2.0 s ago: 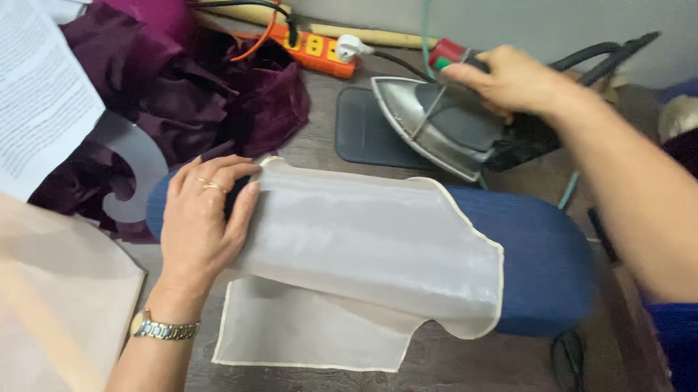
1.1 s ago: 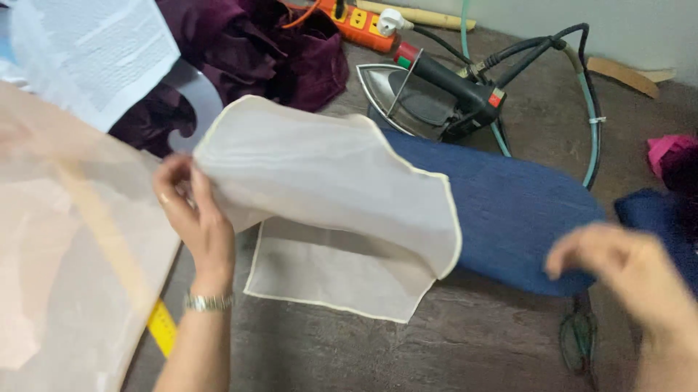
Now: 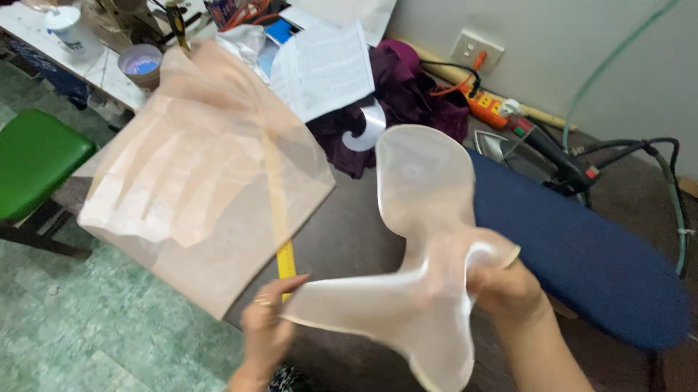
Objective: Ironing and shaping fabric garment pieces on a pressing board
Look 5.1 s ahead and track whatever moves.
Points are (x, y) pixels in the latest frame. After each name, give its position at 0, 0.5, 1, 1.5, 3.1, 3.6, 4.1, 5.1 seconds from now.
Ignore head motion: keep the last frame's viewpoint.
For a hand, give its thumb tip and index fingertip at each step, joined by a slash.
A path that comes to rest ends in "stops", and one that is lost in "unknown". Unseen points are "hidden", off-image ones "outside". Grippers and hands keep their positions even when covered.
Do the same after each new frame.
sheer pale peach hemmed fabric piece: (420, 267) (189, 161) (179, 144) (236, 188) (223, 176) stops
left hand: (300, 301)/(302, 278) outside outside (219, 264)/(221, 267) unknown
right hand: (470, 275)/(448, 278) (210, 48)/(211, 57) (222, 44)/(217, 56) (293, 153)/(295, 156) outside (42, 18)/(49, 15) outside (19, 292)/(21, 281)

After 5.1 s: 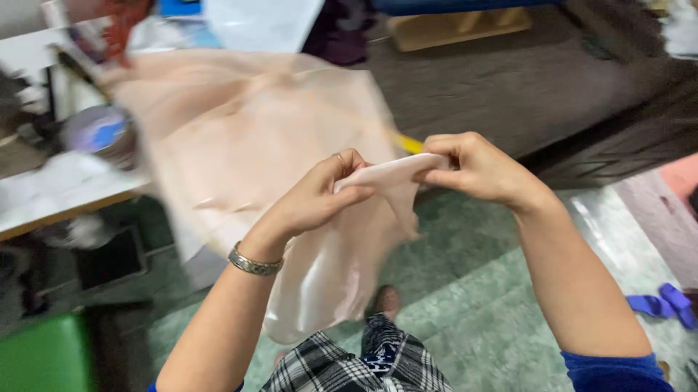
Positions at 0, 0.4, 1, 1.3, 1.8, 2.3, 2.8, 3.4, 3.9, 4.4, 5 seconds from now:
sheer pale peach hemmed fabric piece: (344, 240) (646, 41) outside outside outside outside outside outside outside outside outside
left hand: (375, 193)/(365, 184) (489, 132)/(483, 113) (440, 26)/(435, 31) (445, 11)/(441, 14) (447, 9)/(441, 14) (500, 65)/(498, 72) outside outside (530, 9)/(527, 15) (492, 15)/(489, 19) (494, 29)/(498, 20)
right hand: (422, 179)/(415, 175) (558, 78)/(557, 73) (586, 1)/outside outside outside (588, 38)/(576, 43) outside outside outside outside outside

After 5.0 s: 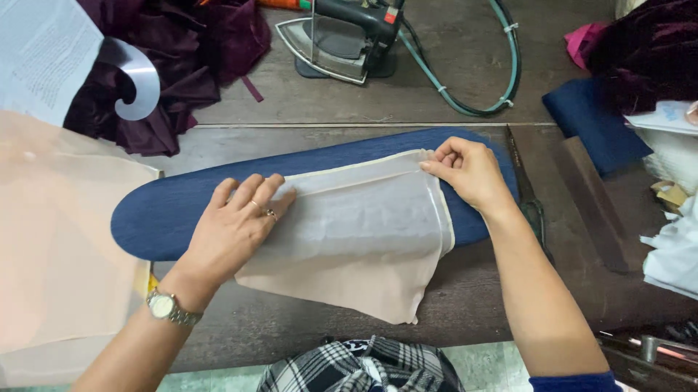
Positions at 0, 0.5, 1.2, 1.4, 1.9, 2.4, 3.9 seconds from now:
steam iron with black handle and red knob: (340, 41) (340, 41) (340, 41) (340, 41) (335, 34) (498, 104) (481, 276)
sheer pale peach hemmed fabric piece: (354, 234) (352, 230) (349, 223) (347, 221) (331, 201) (346, 227) (357, 233)
left hand: (269, 218)/(289, 201) (369, 236)/(364, 177) (375, 264)/(379, 170) (378, 268)/(380, 167) (345, 199)/(373, 156) (370, 246)/(378, 174) (422, 158)/(423, 150)
right hand: (427, 169)/(434, 163) (425, 165)/(435, 159) (425, 130)/(446, 132) (398, 44)/(410, 39) (308, 22)/(330, 19) (501, 65)/(533, 102) (470, 286)/(506, 268)

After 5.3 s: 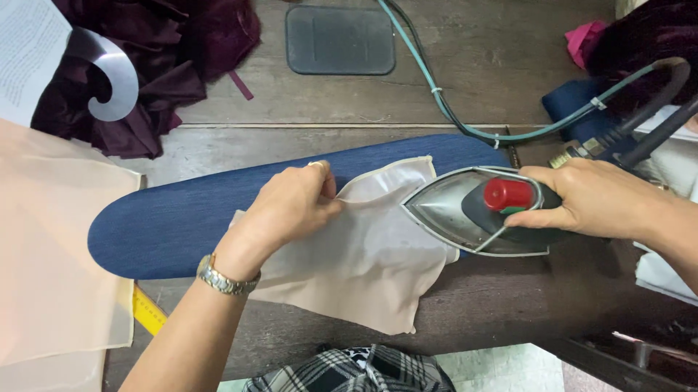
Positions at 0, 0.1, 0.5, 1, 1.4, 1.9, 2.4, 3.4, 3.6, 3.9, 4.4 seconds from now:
steam iron with black handle and red knob: (496, 211) (484, 207) (435, 203) (355, 208) (296, 211) (259, 229) (275, 244) (514, 166) (473, 107) (367, 40) (322, 41)
sheer pale peach hemmed fabric piece: (349, 248) (346, 247) (331, 247) (328, 260) (342, 236) stops
left hand: (333, 207)/(326, 202) (336, 210)/(326, 190) (274, 216)/(259, 206) (229, 209)/(215, 224) (194, 217)/(191, 226) (135, 234)/(147, 245) (136, 233)/(149, 244) (199, 197)/(182, 231) (196, 196)/(181, 231) (197, 199)/(183, 231) (187, 189)/(175, 223)
right hand: (510, 225)/(519, 195) (500, 223)/(510, 188) (445, 219)/(464, 177) (347, 218)/(384, 181) (263, 216)/(319, 180) (219, 246)/(271, 198) (227, 276)/(282, 226) (508, 119)/(554, 152) (451, 53)/(501, 80) (334, 7)/(384, 26) (292, 26)/(308, 7)

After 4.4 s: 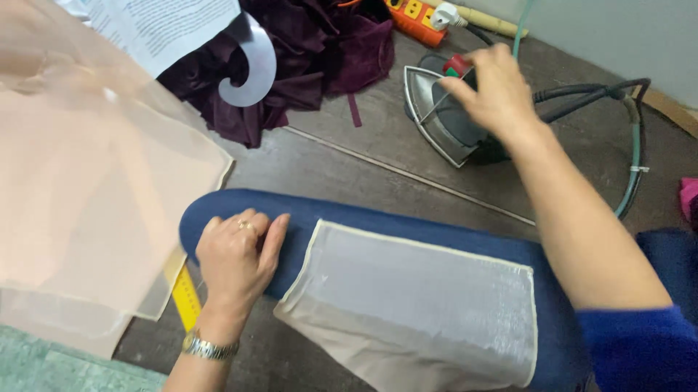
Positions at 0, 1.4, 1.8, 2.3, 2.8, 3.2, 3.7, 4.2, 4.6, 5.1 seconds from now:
steam iron with black handle and red knob: (458, 114) (466, 123) (466, 123) (466, 123) (466, 123) (466, 123) (466, 123) (466, 123) (465, 116) (547, 163)
sheer pale peach hemmed fabric piece: (412, 310) (406, 338) (406, 343) (416, 339) (451, 350) (452, 354) (402, 306) (418, 305) stops
left hand: (284, 216)/(261, 246) (371, 307)/(365, 318) (368, 305)/(366, 322) (387, 333)/(382, 344) (345, 386)/(319, 382) (335, 311)/(272, 345) (361, 250)/(342, 239) stops
right hand: (436, 90)/(457, 77) (406, 340)/(404, 338) (382, 342)/(385, 343) (455, 335)/(465, 283) (680, 370)/(684, 374) outside (561, 314)/(567, 308) (541, 155)/(556, 129) (455, 95)/(467, 106) (545, 130)/(583, 170)

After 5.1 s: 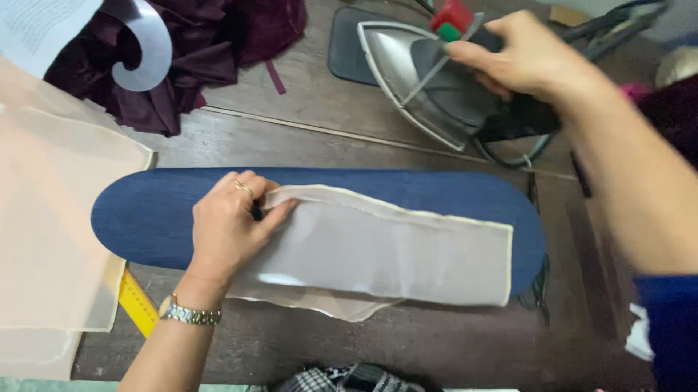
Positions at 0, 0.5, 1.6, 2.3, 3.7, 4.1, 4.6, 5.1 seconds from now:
steam iron with black handle and red knob: (453, 82) (516, 297) (393, 245) (320, 222) (425, 71) (388, 67) (393, 76) (393, 76)
sheer pale peach hemmed fabric piece: (371, 250) (350, 256) (319, 267) (351, 285) (364, 250) (369, 245) (368, 250) (367, 252)
left hand: (294, 202)/(275, 201) (290, 201)/(271, 200) (268, 186)/(264, 186) (233, 255)/(208, 246) (235, 258)/(216, 255) (236, 256)/(217, 253) (227, 262)/(213, 249) (272, 187)/(255, 171)
right hand: (447, 49)/(487, 82) (541, 317)/(561, 294) (376, 247)/(428, 225) (271, 212)/(350, 192) (406, 30)/(448, 64) (370, 32)/(404, 53) (493, 240)/(497, 217) (500, 241)/(504, 242)

